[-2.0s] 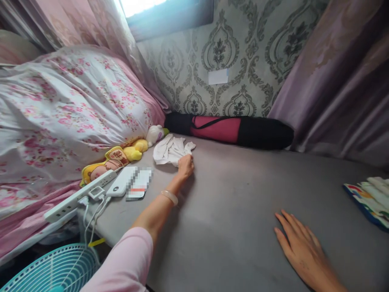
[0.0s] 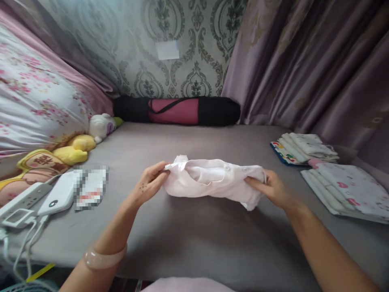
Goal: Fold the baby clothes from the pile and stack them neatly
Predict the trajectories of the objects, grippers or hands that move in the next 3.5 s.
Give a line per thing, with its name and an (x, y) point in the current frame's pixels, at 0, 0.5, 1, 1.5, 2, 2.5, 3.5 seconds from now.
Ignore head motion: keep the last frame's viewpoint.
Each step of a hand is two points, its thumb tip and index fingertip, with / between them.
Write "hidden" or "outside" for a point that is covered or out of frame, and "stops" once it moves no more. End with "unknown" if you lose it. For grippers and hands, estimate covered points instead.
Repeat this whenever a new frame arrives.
white long-sleeved baby shirt: (210, 182) (208, 190) (201, 191) (206, 192) (207, 191) (210, 180) (211, 122)
left hand: (170, 172)/(173, 174) (178, 186)/(177, 186) (179, 185)/(180, 183) (181, 182)/(180, 184) (178, 176)/(177, 179) (180, 168)/(178, 171) (172, 64)/(172, 67)
right hand: (244, 178)/(241, 179) (246, 196)/(242, 193) (218, 185)/(216, 185) (225, 183)/(221, 182) (235, 184)/(227, 178) (240, 164)/(233, 160) (262, 69)/(252, 67)

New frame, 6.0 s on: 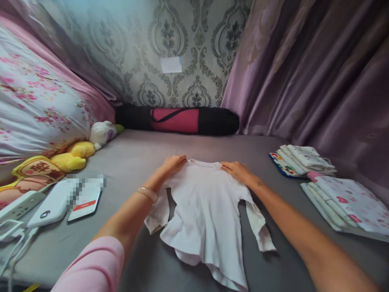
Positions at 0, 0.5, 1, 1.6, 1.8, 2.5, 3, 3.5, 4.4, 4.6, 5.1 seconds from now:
white long-sleeved baby shirt: (205, 213) (202, 202) (200, 193) stops
left hand: (186, 161)/(185, 163) (186, 156)/(184, 158) (186, 151)/(185, 149) (220, 162)/(223, 160) (220, 162)/(222, 159) (230, 172)/(225, 159) unknown
right hand: (223, 167)/(219, 164) (219, 160)/(216, 158) (225, 146)/(224, 156) (239, 188)/(243, 189) (254, 176)/(254, 177) (278, 172)/(276, 172) (276, 172)/(271, 170) (227, 168)/(232, 162) (261, 176)/(265, 170) (227, 167)/(227, 159) (208, 161)/(212, 154)

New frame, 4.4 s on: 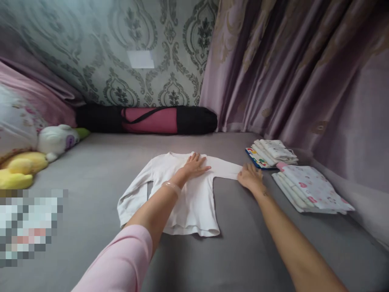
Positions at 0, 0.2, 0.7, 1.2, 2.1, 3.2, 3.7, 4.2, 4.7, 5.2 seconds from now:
white long-sleeved baby shirt: (188, 193) (188, 193) (188, 193) (188, 193) (184, 193) (183, 188) (183, 189) stops
left hand: (209, 168)/(205, 158) (195, 164)/(195, 157) (175, 162)/(170, 155) (133, 168)/(134, 169) (149, 166)/(145, 167) (92, 177)/(91, 178) (91, 179)/(84, 179) (163, 164)/(160, 159) (126, 175)/(118, 169) (114, 179)/(108, 169)
right hand: (239, 170)/(242, 164) (207, 165)/(207, 157) (188, 161)/(192, 153) (180, 161)/(180, 153) (159, 162)/(162, 155) (155, 165)/(160, 156) (155, 165)/(160, 156) (160, 164)/(160, 156) (160, 163)/(160, 156) (162, 161)/(162, 155)

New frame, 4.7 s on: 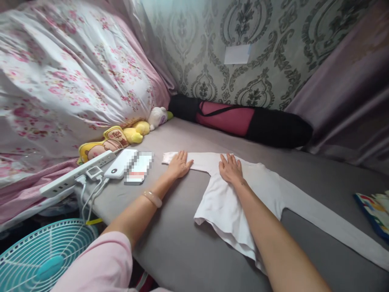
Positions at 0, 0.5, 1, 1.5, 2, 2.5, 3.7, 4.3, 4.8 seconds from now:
white long-sleeved baby shirt: (242, 201) (242, 201) (242, 201) (243, 203) (243, 202) (242, 203) (243, 198) (247, 207) (242, 203)
left hand: (191, 161)/(186, 153) (184, 160)/(181, 150) (199, 221)/(196, 206) (200, 222)/(203, 214) (200, 211)/(204, 206) (191, 206)/(196, 213) (289, 202)/(288, 203) (280, 212)/(279, 206) (232, 236)/(240, 218)
right hand: (221, 163)/(221, 155) (225, 162)/(225, 155) (291, 234)/(287, 236) (281, 278)/(277, 267) (290, 277)/(276, 260) (297, 283)/(279, 273) outside (299, 267)/(293, 275) (261, 216)/(264, 202)

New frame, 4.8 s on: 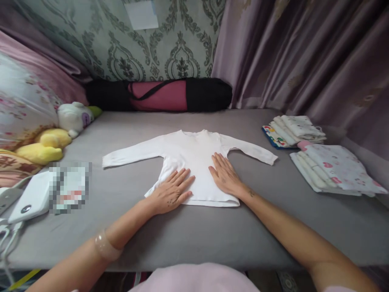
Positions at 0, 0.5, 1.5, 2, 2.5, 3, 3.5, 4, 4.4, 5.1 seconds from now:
left hand: (191, 194)/(195, 178) (178, 218)/(190, 199) (161, 153)/(161, 160) (158, 150)/(158, 153) (159, 153)/(159, 155) (156, 153)/(157, 158) (159, 188)/(152, 196) (148, 191)/(149, 191) (149, 192)/(148, 197) (156, 190)/(150, 195)
right hand: (209, 168)/(211, 157) (213, 208)/(202, 190) (154, 197)/(156, 197) (157, 203)/(157, 209) (171, 157)/(173, 147) (166, 173)/(162, 165) (177, 171)/(177, 157) (169, 207)/(161, 191) (179, 235)/(163, 231) (215, 211)/(205, 191)

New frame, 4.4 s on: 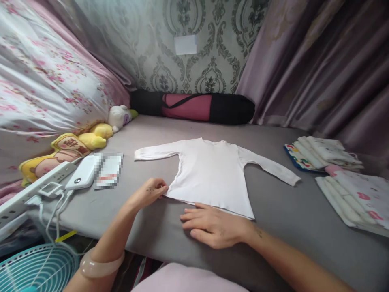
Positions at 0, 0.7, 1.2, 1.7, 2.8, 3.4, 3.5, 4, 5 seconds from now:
left hand: (169, 187)/(166, 192) (175, 186)/(169, 190) (183, 174)/(172, 178) (228, 155)/(230, 157) (249, 162)/(240, 149) (244, 164)/(239, 149) (243, 164)/(239, 149) (211, 142)/(210, 142) (200, 145)/(198, 136)
right hand: (194, 230)/(179, 224) (228, 218)/(220, 197) (260, 222)/(246, 221) (290, 174)/(292, 175) (303, 151)/(306, 155) (257, 129)/(257, 133) (251, 129)/(250, 133) (233, 129)/(233, 129) unknown

